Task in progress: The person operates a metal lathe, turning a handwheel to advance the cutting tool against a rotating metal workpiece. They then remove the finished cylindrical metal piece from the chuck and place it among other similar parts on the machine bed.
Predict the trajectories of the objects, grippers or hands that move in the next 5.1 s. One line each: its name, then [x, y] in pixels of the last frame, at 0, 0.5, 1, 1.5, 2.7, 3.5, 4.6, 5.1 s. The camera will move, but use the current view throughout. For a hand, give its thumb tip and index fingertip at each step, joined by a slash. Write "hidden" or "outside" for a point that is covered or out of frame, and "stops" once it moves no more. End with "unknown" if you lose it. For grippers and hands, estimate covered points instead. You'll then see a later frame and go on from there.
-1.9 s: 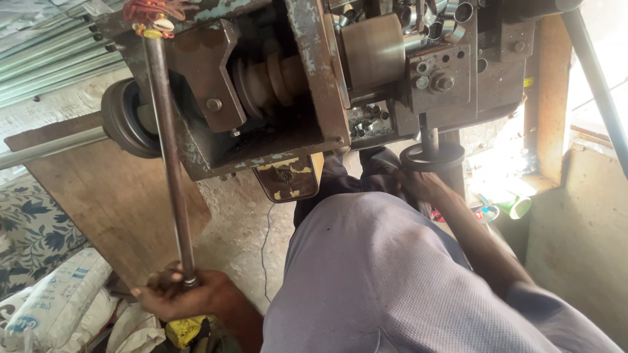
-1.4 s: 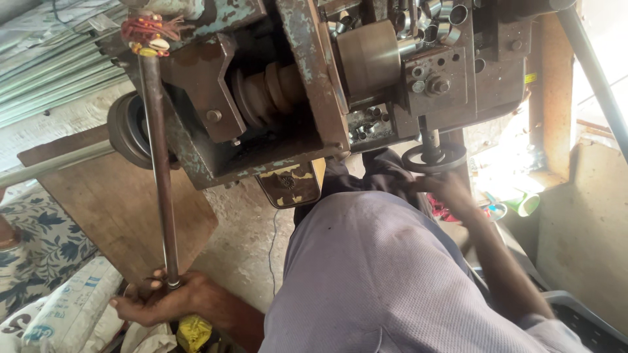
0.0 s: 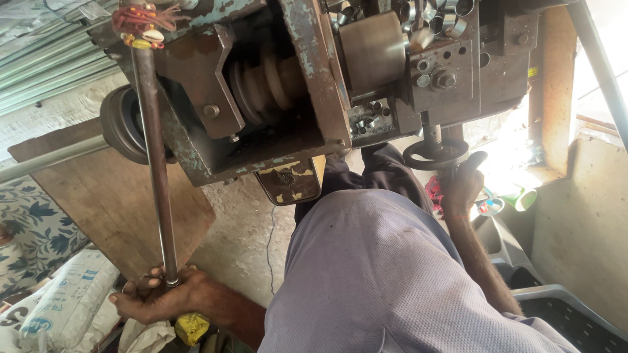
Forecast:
left hand: [111, 300]/[133, 287] [110, 301]/[129, 284] [121, 307]/[148, 286] [109, 301]/[133, 288] [114, 302]/[132, 289] [109, 302]/[139, 293] [112, 306]/[134, 288] [121, 310]/[145, 289]
right hand: [477, 155]/[455, 173] [426, 149]/[424, 151] [443, 172]/[428, 155] [440, 153]/[436, 154] [443, 166]/[450, 166] [449, 159]/[445, 162] [405, 158]/[408, 152] [427, 167]/[423, 150]

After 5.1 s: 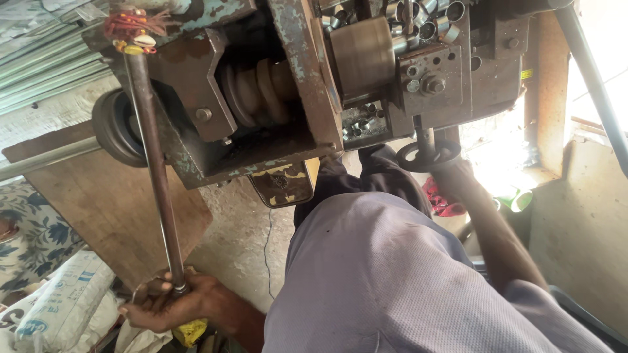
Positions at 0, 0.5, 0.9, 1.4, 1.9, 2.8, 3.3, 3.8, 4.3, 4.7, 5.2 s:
left hand: [122, 310]/[146, 289] [106, 307]/[133, 293] [109, 305]/[134, 291] [109, 302]/[134, 289] [108, 301]/[130, 289] [108, 304]/[131, 292] [109, 305]/[135, 293] [109, 302]/[133, 290] [120, 302]/[146, 286] [108, 302]/[135, 293] [110, 301]/[136, 289]
right hand: [426, 170]/[422, 153] [437, 172]/[435, 161] [453, 156]/[433, 173] [439, 162]/[431, 171] [424, 192]/[423, 188] [410, 169]/[405, 175] [468, 153]/[444, 163] [438, 163]/[438, 160] [438, 167]/[422, 153] [443, 170]/[439, 158] [447, 166]/[448, 158]

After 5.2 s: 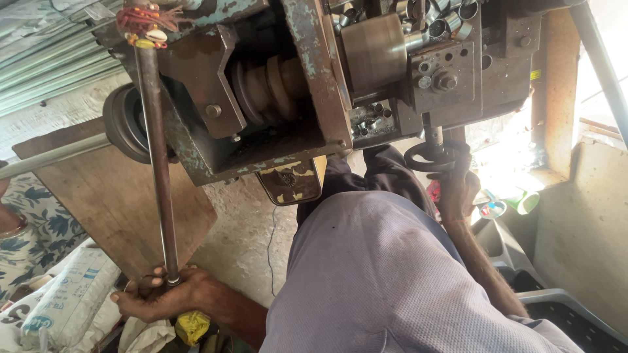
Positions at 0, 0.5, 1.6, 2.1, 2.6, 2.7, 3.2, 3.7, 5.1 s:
left hand: [113, 298]/[139, 287] [114, 297]/[136, 286] [108, 300]/[134, 290] [113, 299]/[141, 290] [116, 296]/[141, 287] [113, 299]/[138, 288] [125, 304]/[151, 288] [109, 299]/[134, 288] [116, 300]/[138, 286]
right hand: [450, 163]/[451, 156] [407, 167]/[407, 164] [434, 156]/[429, 152] [466, 152]/[443, 155] [410, 161]/[406, 159] [418, 152]/[416, 147] [430, 161]/[431, 154] [436, 168]/[433, 157] [418, 176]/[414, 174]

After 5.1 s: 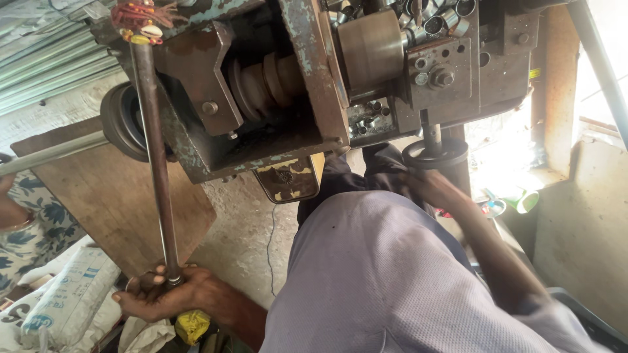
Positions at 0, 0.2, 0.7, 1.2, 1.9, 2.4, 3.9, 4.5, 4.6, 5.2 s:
left hand: [114, 299]/[136, 285] [121, 302]/[148, 286] [109, 299]/[138, 290] stops
right hand: [416, 176]/[412, 174] [437, 163]/[428, 151] [428, 166]/[427, 151] [469, 149]/[441, 156] [440, 183]/[440, 183] [407, 170]/[410, 166] [441, 177]/[442, 174] [422, 175]/[427, 164] [459, 168]/[449, 162] [455, 154]/[447, 150]

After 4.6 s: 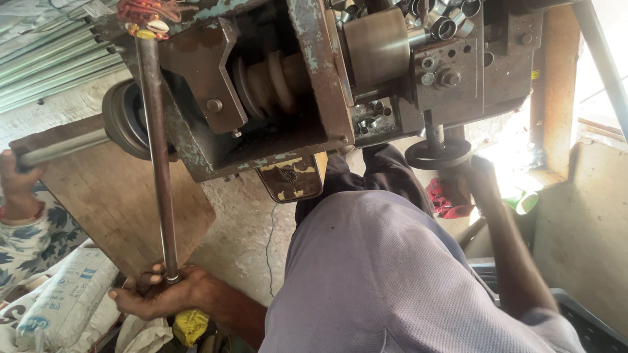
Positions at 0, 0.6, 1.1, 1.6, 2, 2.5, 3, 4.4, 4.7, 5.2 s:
long steel lever: [160, 159] [159, 161] [160, 158] [162, 162] [161, 162] [160, 161] [160, 157] [195, 124] [201, 122] [205, 120]
black handwheel: [439, 153] [437, 153] [438, 153] [434, 153] [437, 153] [436, 151] [439, 149] [430, 143] stops
left hand: [110, 296]/[134, 285] [111, 295]/[134, 284] [110, 297]/[136, 285] [123, 300]/[147, 284] [111, 296]/[136, 286] [112, 296]/[133, 284] [114, 292]/[140, 282] [250, 229]/[223, 213] [256, 214]/[228, 197] [259, 207]/[229, 190]
right hand: [457, 169]/[447, 163] [455, 154]/[447, 151] [415, 156]/[413, 157] [438, 166]/[428, 143] [431, 167]/[432, 155] [462, 150]/[435, 163] [436, 158]/[436, 155] [457, 147]/[466, 147] [444, 99]/[490, 46] [472, 12]/outside

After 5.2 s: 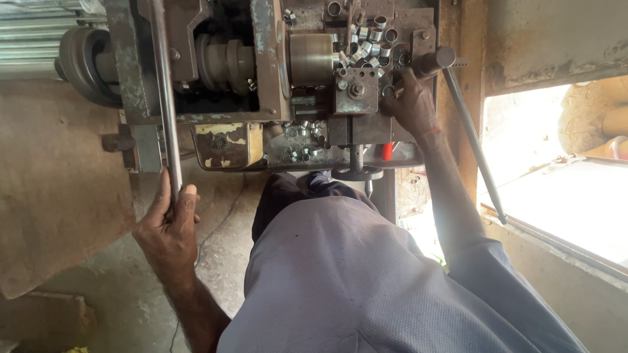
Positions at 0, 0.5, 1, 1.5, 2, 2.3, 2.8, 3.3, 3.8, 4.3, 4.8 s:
long steel lever: [168, 98] [170, 101] [176, 104] [177, 106] [174, 110] [176, 109] [179, 110] [181, 116] [179, 124] [179, 114] [174, 111]
bunch of small metal rings: [371, 47] [371, 47] [362, 42] [351, 42] [350, 42] [352, 46] [346, 48] [332, 51] hidden hidden hidden
left hand: [192, 190]/[168, 170] [198, 190]/[172, 173] [203, 192]/[177, 175] [202, 192]/[177, 175] [201, 195]/[176, 179] [204, 198]/[180, 182] [205, 197]/[180, 179] [206, 198]/[182, 181] [204, 195]/[177, 176] [210, 197]/[185, 177] [208, 198]/[184, 178]
right hand: [386, 97]/[395, 71] [380, 82]/[393, 13] [383, 64]/[374, 26] [369, 52]/[351, 33] [379, 61]/[371, 39] [386, 93]/[380, 47] [355, 68]/[354, 53] [357, 61]/[351, 49] [365, 51]/[363, 42] [363, 43]/[359, 32] [356, 44]/[346, 30]

